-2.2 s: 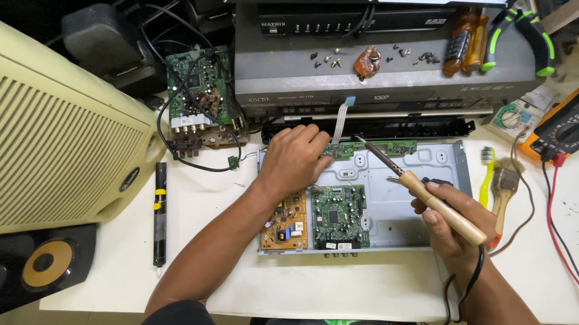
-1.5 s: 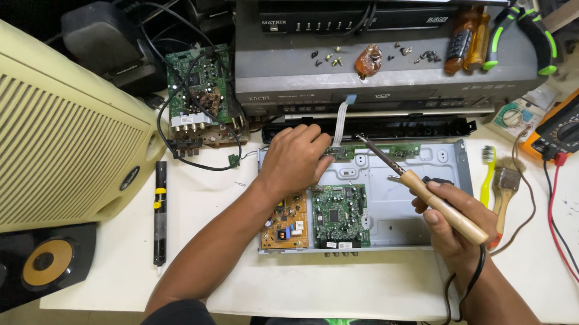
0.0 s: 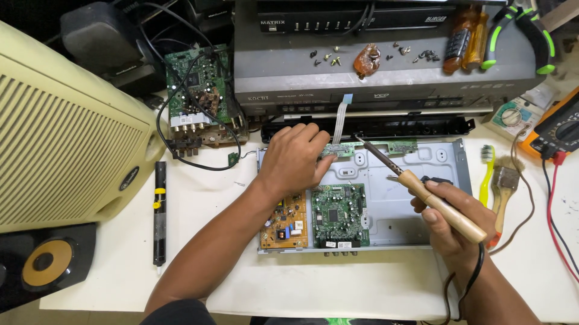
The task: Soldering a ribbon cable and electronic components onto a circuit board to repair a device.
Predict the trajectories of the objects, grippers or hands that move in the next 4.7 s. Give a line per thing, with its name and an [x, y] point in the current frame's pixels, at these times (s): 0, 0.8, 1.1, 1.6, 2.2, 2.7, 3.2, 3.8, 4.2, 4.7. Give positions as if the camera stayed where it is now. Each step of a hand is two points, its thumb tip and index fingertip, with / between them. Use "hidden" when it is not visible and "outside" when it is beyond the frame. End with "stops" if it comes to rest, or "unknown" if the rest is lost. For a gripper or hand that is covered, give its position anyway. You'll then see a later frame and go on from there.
left hand: [334, 158]/[320, 147] [332, 155]/[320, 145] [332, 155]/[320, 145] [322, 156]/[318, 150] [331, 157]/[321, 148] stops

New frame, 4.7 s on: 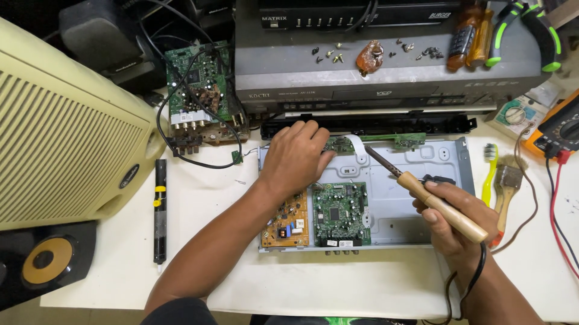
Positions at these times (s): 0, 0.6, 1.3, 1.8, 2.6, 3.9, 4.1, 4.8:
left hand: [333, 155]/[322, 142] [334, 154]/[320, 144] [334, 155]/[321, 143] [334, 154]/[321, 143] [334, 154]/[321, 143] [341, 149]/[343, 138] [336, 140]/[340, 136] [334, 145]/[331, 147]

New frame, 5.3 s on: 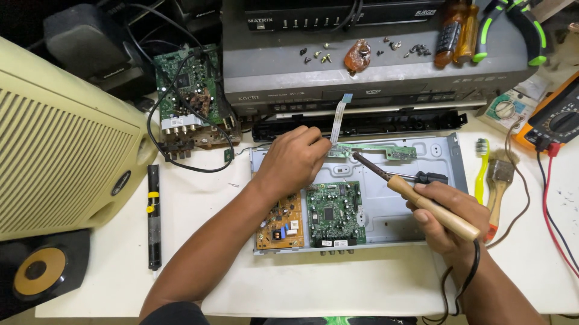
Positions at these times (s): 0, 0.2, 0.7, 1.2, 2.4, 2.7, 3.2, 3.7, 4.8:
left hand: [321, 148]/[317, 152] [326, 149]/[319, 153] [328, 156]/[322, 151] [327, 155]/[320, 152] [327, 163]/[321, 146] [324, 157]/[319, 138] [326, 160]/[318, 144] [322, 149]/[322, 146] [322, 147]/[326, 147]

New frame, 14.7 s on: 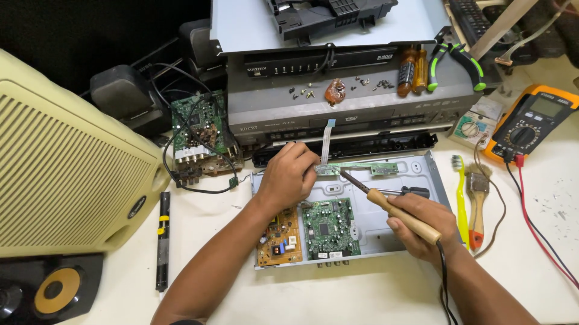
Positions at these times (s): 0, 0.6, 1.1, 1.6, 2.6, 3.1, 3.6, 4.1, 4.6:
soldering iron with wooden handle: [385, 204] [376, 206] stops
right hand: [389, 217]/[389, 200] [381, 221]/[379, 202] [377, 222]/[373, 205] stops

